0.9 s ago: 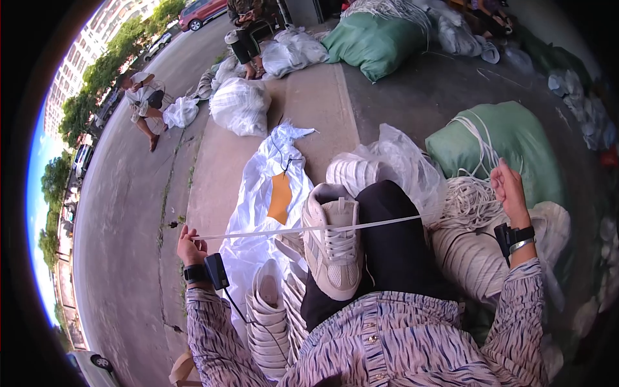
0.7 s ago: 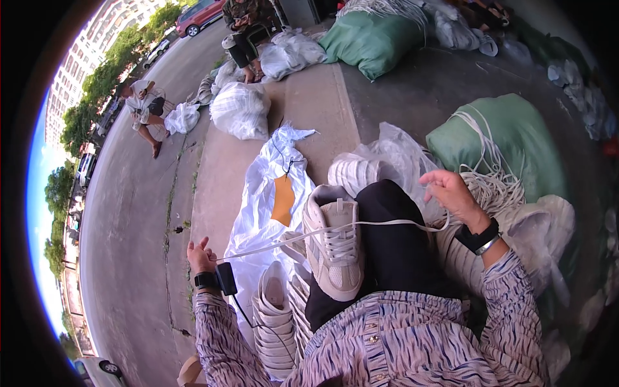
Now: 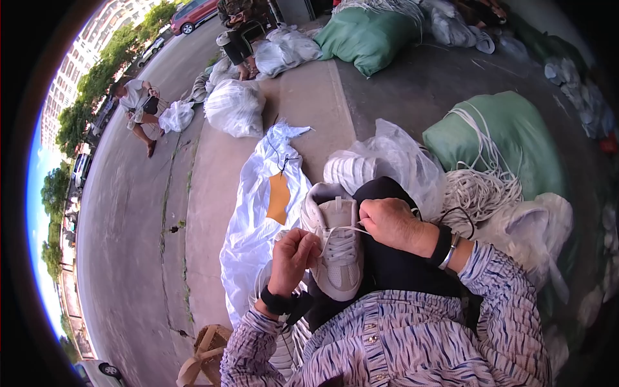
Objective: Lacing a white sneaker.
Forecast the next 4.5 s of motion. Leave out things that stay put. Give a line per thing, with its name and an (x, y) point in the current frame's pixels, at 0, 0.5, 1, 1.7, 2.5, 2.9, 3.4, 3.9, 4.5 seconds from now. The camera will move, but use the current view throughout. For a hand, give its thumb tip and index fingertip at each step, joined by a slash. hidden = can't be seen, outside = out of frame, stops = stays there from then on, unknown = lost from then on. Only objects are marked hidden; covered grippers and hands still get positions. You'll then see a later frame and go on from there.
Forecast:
left hand: (308, 235)/(312, 241) (313, 230)/(316, 239) (318, 226)/(311, 226) (314, 233)/(317, 223) (324, 209)/(329, 211) (332, 205)/(336, 203) (272, 211)/(287, 215) (233, 220)/(244, 214) (318, 230)/(310, 225)
right hand: (362, 220)/(366, 219) (360, 223)/(364, 220) (365, 218)/(363, 217) (357, 222)/(357, 217) (325, 223)/(327, 223) (360, 151)/(353, 166) (421, 141)/(415, 151) (406, 178)/(406, 179) (369, 213)/(372, 211)

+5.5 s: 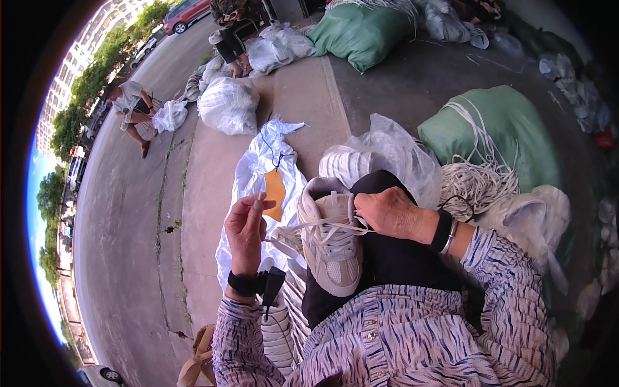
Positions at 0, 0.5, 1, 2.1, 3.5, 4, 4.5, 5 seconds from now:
white sneaker: (332, 238) (332, 238) (332, 240) (332, 241) (331, 239) (330, 239) (309, 251) (326, 238)
white shoelace: (337, 230) (339, 231) (339, 233) (336, 232) (338, 231) (336, 233) (307, 247) (340, 231)
left hand: (259, 202)/(265, 197) (306, 222)/(310, 229) (319, 239)/(320, 245) (314, 216)/(314, 226) (308, 228)/(316, 240) (313, 221)/(306, 217) (277, 196)/(290, 199) (276, 280)/(276, 283)
right hand: (364, 213)/(368, 208) (365, 209)/(362, 206) (367, 208)/(362, 207) (336, 208)/(332, 205) (368, 222)/(370, 220) (363, 224)/(363, 218) (345, 249)/(339, 227) (363, 208)/(347, 189)

